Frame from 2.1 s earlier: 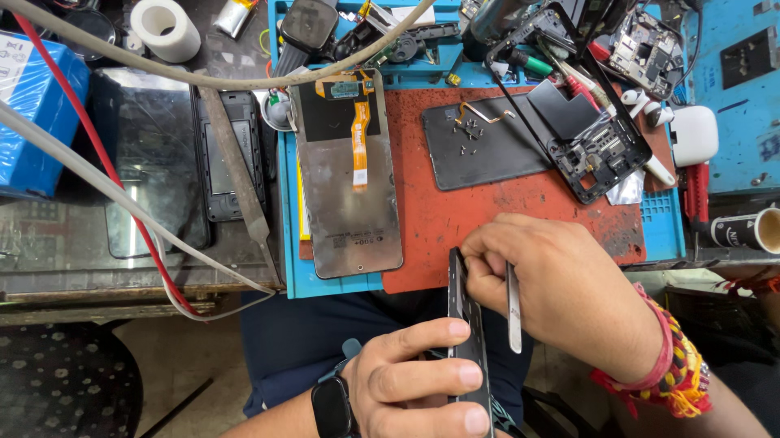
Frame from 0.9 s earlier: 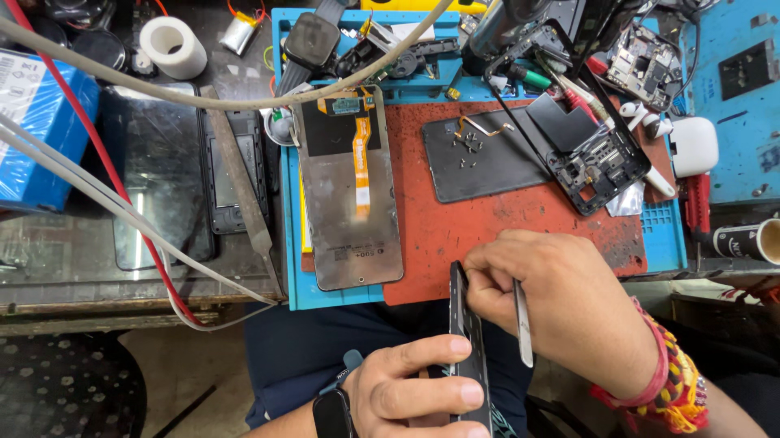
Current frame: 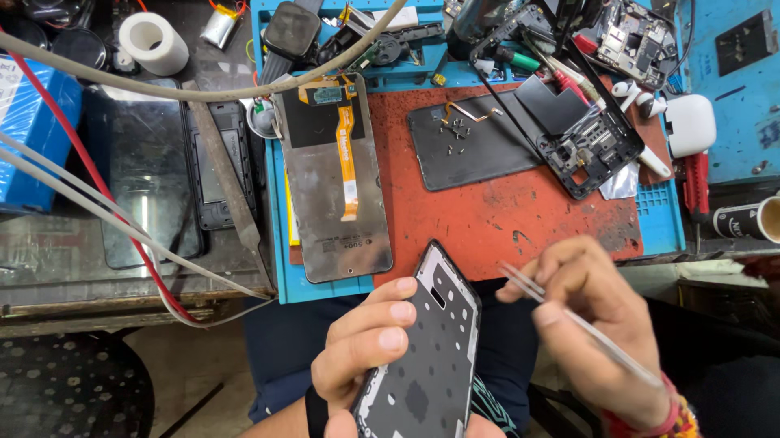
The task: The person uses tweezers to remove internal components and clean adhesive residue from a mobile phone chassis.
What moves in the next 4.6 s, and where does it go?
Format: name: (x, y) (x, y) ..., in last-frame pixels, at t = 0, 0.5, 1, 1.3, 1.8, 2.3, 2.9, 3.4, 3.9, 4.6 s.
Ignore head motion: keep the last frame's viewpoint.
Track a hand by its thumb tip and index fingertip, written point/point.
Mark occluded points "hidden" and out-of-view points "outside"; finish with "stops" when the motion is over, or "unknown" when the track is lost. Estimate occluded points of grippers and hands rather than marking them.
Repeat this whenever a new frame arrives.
black phone chassis: (427, 353) (429, 348) (424, 348) (418, 348) (409, 342) (401, 291) (398, 286) (397, 282) (377, 267) (383, 277)
metal tweezers: (580, 324) (566, 353) (559, 352) (554, 358) (592, 344) (536, 279) (483, 244) (504, 240) (458, 256) (453, 277)
left hand: (468, 380)/(356, 355) (364, 428)/(395, 339) (356, 423)/(397, 351) (487, 412)/(343, 399) (486, 418)/(309, 394) (472, 359)/(325, 199) (454, 338)/(339, 181) (453, 337)/(338, 181) (427, 330)/(317, 168) (430, 330)/(319, 179)
right hand: (542, 308)/(554, 316) (500, 319)/(527, 334) (487, 316)/(515, 323) (482, 315)/(509, 327) (522, 310)/(556, 325) (520, 298)/(504, 247) (485, 250)/(457, 224) (492, 252)/(481, 227) (477, 256)/(453, 236) (471, 272)/(450, 259)

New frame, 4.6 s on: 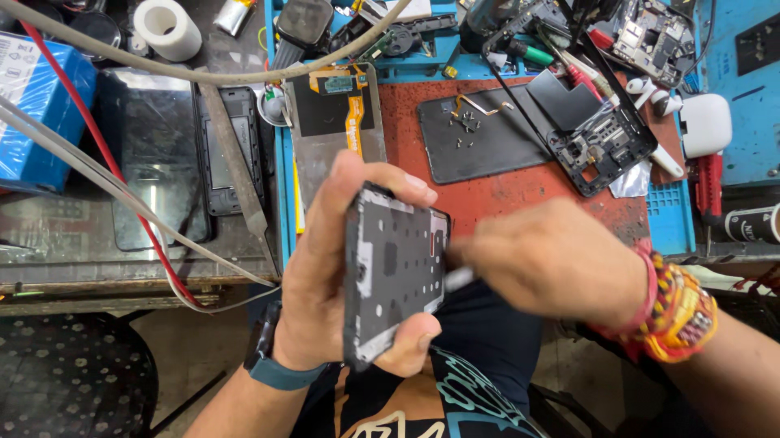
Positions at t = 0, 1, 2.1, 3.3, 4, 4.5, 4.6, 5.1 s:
black phone chassis: (396, 269) (394, 273) (388, 267) (385, 268) (388, 270) (388, 273) (386, 271) (366, 253)
metal tweezers: (462, 275) (470, 295) (464, 277) (470, 316) (479, 276) (482, 328) (480, 320) (515, 327)
left hand: (439, 325)/(339, 168) (436, 334)/(334, 180) (434, 329)/(328, 176) (427, 323)/(315, 168) (431, 326)/(315, 174) (431, 328)/(321, 176) (429, 328)/(320, 178) (392, 296)/(283, 145)
right hand: (481, 271)/(460, 257) (489, 287)/(457, 272) (484, 269)/(460, 257) (483, 301)/(457, 278) (492, 266)/(462, 239) (494, 317)/(454, 288) (492, 312)/(458, 287) (477, 294)/(487, 279)

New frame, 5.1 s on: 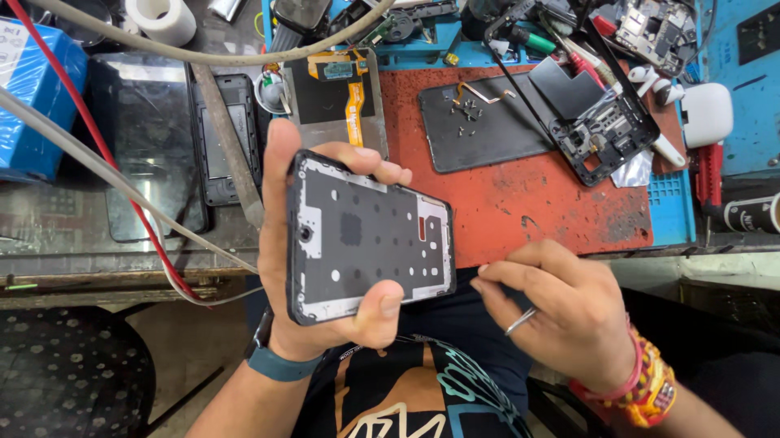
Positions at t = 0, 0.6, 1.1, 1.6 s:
black phone chassis: (370, 240) (395, 301) (400, 309) (387, 306)
metal tweezers: (518, 316) (599, 276) (541, 310) (532, 316)
left hand: (397, 283)/(284, 129) (455, 366)/(321, 358) (451, 383)/(362, 402) (442, 365)/(316, 364)
right hand: (479, 284)/(489, 269) (556, 269)/(573, 272) (484, 285)/(514, 290) (483, 284)/(513, 292)

